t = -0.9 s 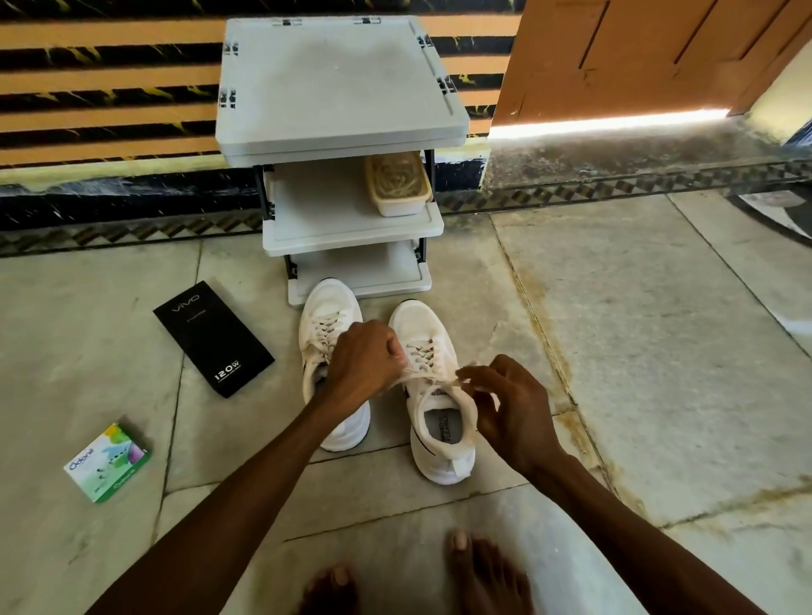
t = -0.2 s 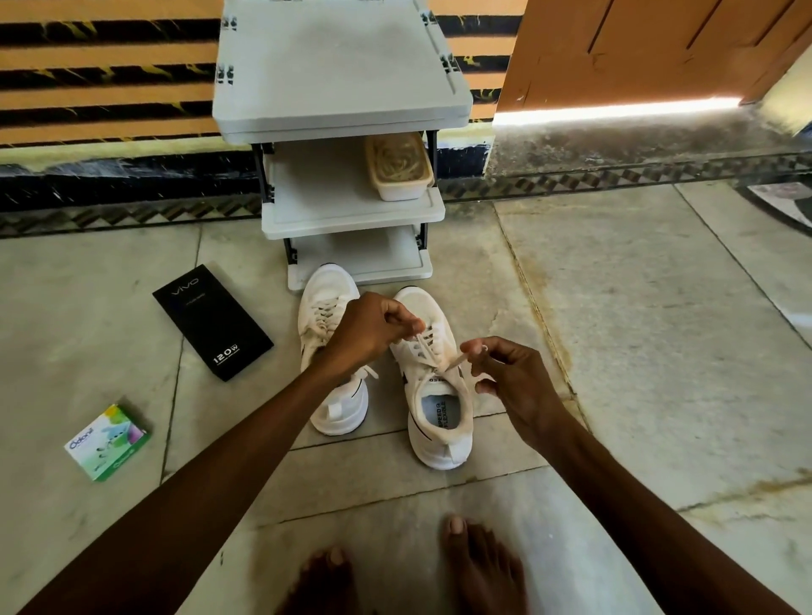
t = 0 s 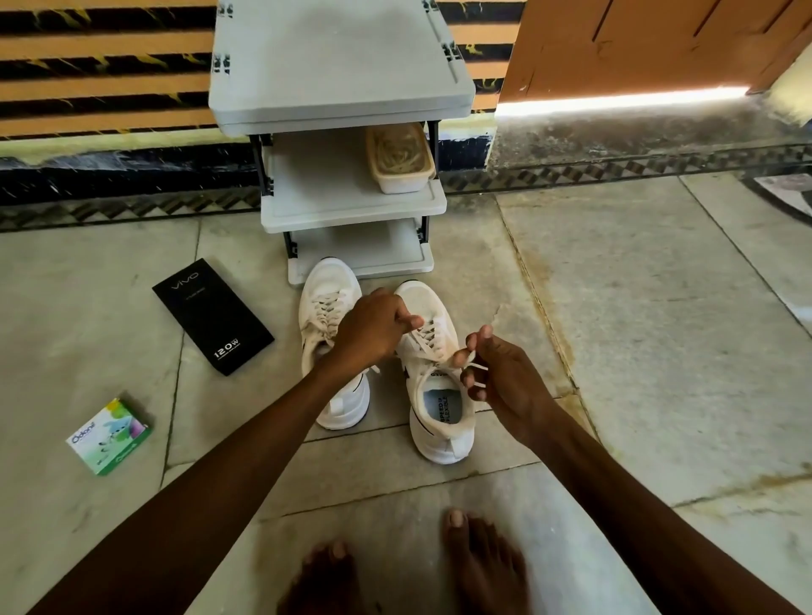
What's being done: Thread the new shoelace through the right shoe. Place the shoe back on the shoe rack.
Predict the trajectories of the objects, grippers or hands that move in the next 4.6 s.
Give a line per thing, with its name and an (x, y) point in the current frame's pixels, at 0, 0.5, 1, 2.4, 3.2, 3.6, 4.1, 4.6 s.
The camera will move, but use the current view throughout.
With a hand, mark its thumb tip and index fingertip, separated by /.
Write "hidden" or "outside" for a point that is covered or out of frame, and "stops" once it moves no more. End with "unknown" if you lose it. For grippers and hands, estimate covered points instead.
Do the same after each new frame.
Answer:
white sneaker (left foot): (330, 340) (330, 340) (330, 340) (326, 336) (309, 307) outside outside (297, 4)
white sneaker (right foot): (433, 372) (433, 372) (433, 372) (396, 333) (409, 278) outside outside (384, 19)
white shoelace: (434, 349) (430, 351) (430, 351) (392, 319) (397, 194) outside outside outside
left hand: (421, 318)/(408, 327) (412, 317)/(386, 315) (412, 319)/(387, 313) (362, 364)/(339, 355) (313, 339)/(321, 271) unknown
right hand: (481, 323)/(465, 350) (471, 348)/(463, 385) (473, 354)/(466, 389) (398, 412)/(396, 367) (435, 359)/(413, 315) unknown

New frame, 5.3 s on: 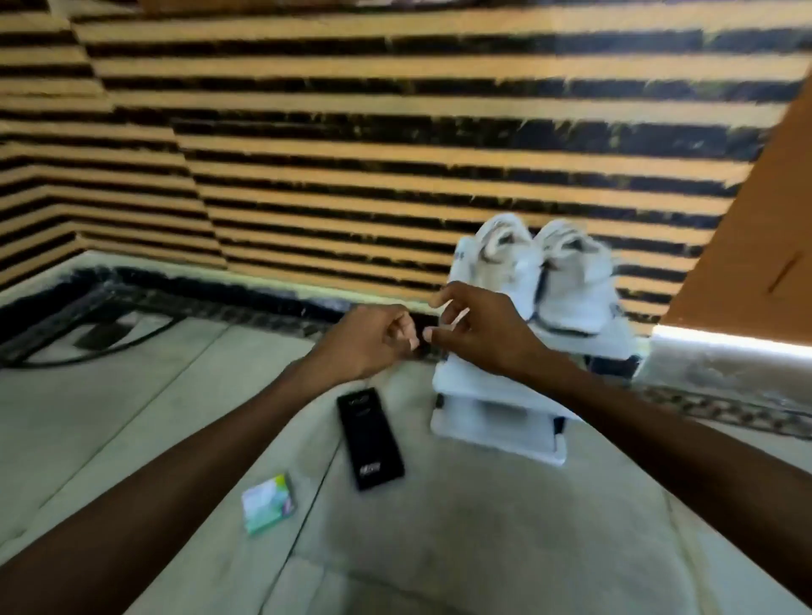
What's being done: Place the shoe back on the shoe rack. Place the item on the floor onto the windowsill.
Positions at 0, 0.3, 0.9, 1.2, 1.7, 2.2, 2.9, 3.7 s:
black Vivo box: (370, 437) (370, 437) (360, 416) (353, 349) outside outside outside outside
small green and white Odonil box: (268, 503) (268, 503) (293, 479) (272, 390) outside outside outside outside
left hand: (413, 341)/(411, 343) (300, 471)/(298, 464) (302, 487)/(305, 469) (280, 403)/(285, 377) outside outside outside outside
right hand: (426, 334)/(435, 311) (350, 452)/(357, 425) (343, 448)/(377, 418) (330, 379)/(369, 348) unknown

